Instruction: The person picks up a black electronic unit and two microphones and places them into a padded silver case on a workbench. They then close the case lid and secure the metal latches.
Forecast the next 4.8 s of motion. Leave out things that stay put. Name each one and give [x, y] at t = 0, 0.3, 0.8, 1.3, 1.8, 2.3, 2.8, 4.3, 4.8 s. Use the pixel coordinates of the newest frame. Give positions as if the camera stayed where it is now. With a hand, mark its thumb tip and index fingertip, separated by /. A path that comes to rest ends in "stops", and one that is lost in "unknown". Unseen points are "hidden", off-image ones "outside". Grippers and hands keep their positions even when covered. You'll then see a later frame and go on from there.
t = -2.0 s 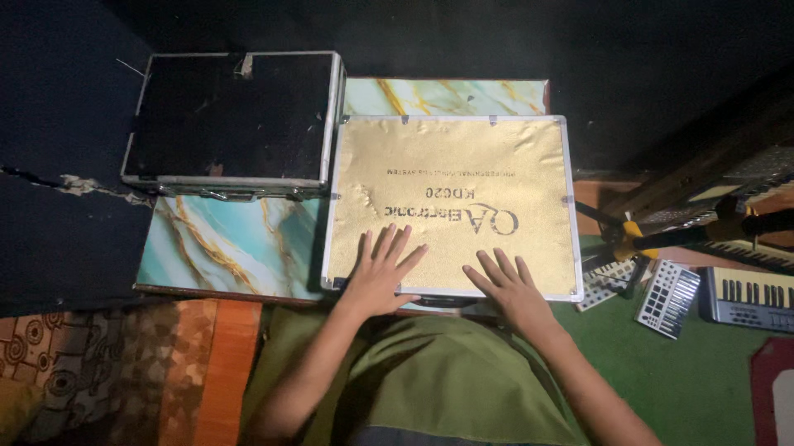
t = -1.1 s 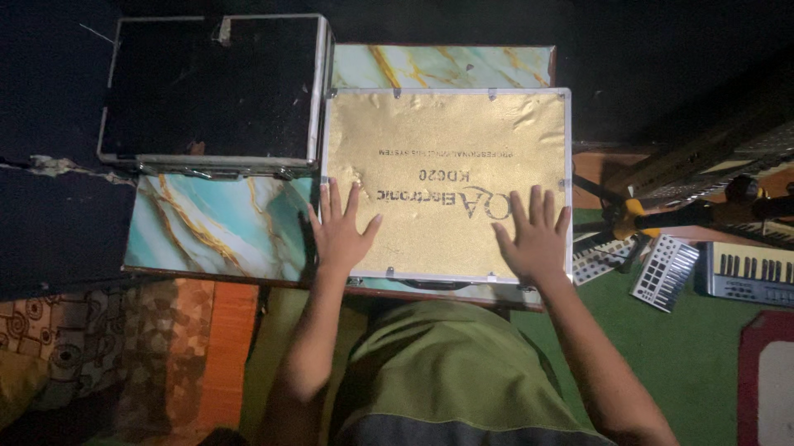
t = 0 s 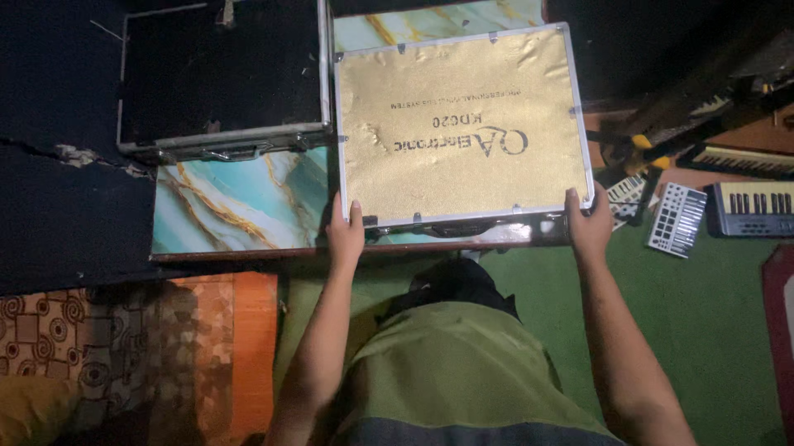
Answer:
gold case with silver trim: [462, 134] [461, 138] [458, 145] [461, 146] [463, 167] [489, 170] [485, 63] [499, 46] [491, 45]
left hand: [356, 206]/[340, 195] [351, 211]/[341, 201] [342, 224]/[335, 215] [347, 228]/[343, 221] [327, 245]/[314, 240] [301, 181]/[276, 191] [286, 38]/[266, 24] outside/[296, 2] outside/[274, 4]
right hand: [571, 193]/[589, 184] [572, 196]/[589, 191] [575, 212]/[588, 200] [579, 216]/[589, 208] [619, 224]/[649, 208] [685, 159]/[734, 134] outside outside outside

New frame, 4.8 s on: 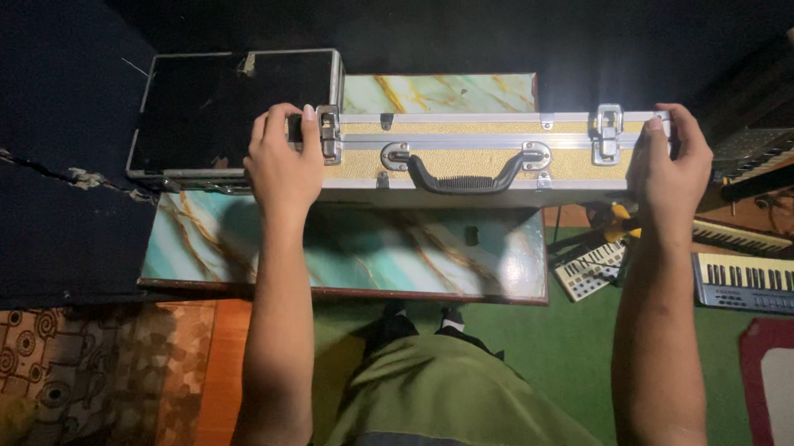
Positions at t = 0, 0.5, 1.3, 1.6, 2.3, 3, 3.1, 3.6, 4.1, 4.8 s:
small dark battery-like object: [471, 234] [471, 234] [536, 236] [535, 235] [489, 158] [475, 124] [472, 118] [443, 126] [425, 130] [275, 139]
left hand: [308, 113]/[297, 115] [325, 118]/[311, 108] [340, 107]/[333, 90] [339, 107]/[332, 87] [338, 106]/[329, 85] [463, 129]/[454, 115] [477, 124]/[469, 111] [455, 122]/[447, 107] [443, 117]/[435, 110] [300, 132]/[273, 137]
right hand: [652, 125]/[653, 114] [652, 121]/[654, 109] [543, 226]/[571, 203] [536, 241]/[535, 227] [485, 167]/[485, 143] [472, 131]/[481, 98] [474, 135]/[482, 101] [438, 163]/[463, 102] [430, 177]/[466, 103] [416, 196]/[467, 107]

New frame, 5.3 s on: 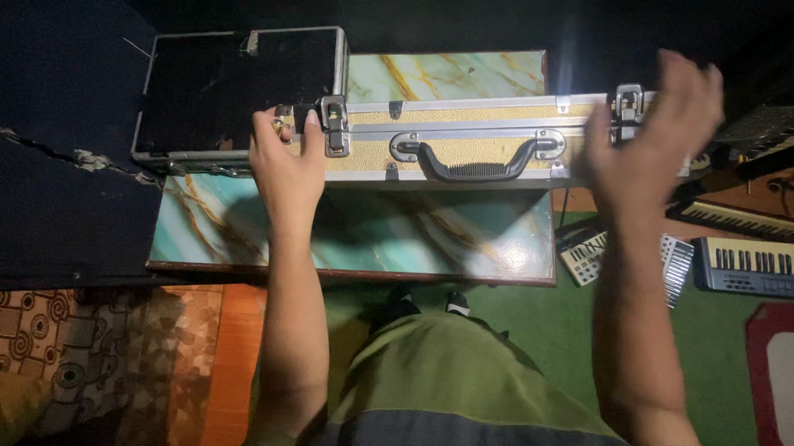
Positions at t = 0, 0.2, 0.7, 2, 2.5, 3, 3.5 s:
gold case with silver trim: [481, 144] [485, 148] [482, 208] [452, 167] [453, 170] stops
left hand: [313, 120]/[285, 116] [312, 124]/[282, 128] [273, 180]/[287, 172] [306, 225]/[320, 218] [305, 229]/[324, 225] [323, 237]/[328, 235] [361, 256]/[328, 235]
right hand: [596, 118]/[666, 63] [638, 116]/[693, 89] [712, 173]/[676, 179] [569, 232]/[576, 199] [557, 245]/[569, 219] [547, 249]/[579, 227] [531, 272]/[550, 238]

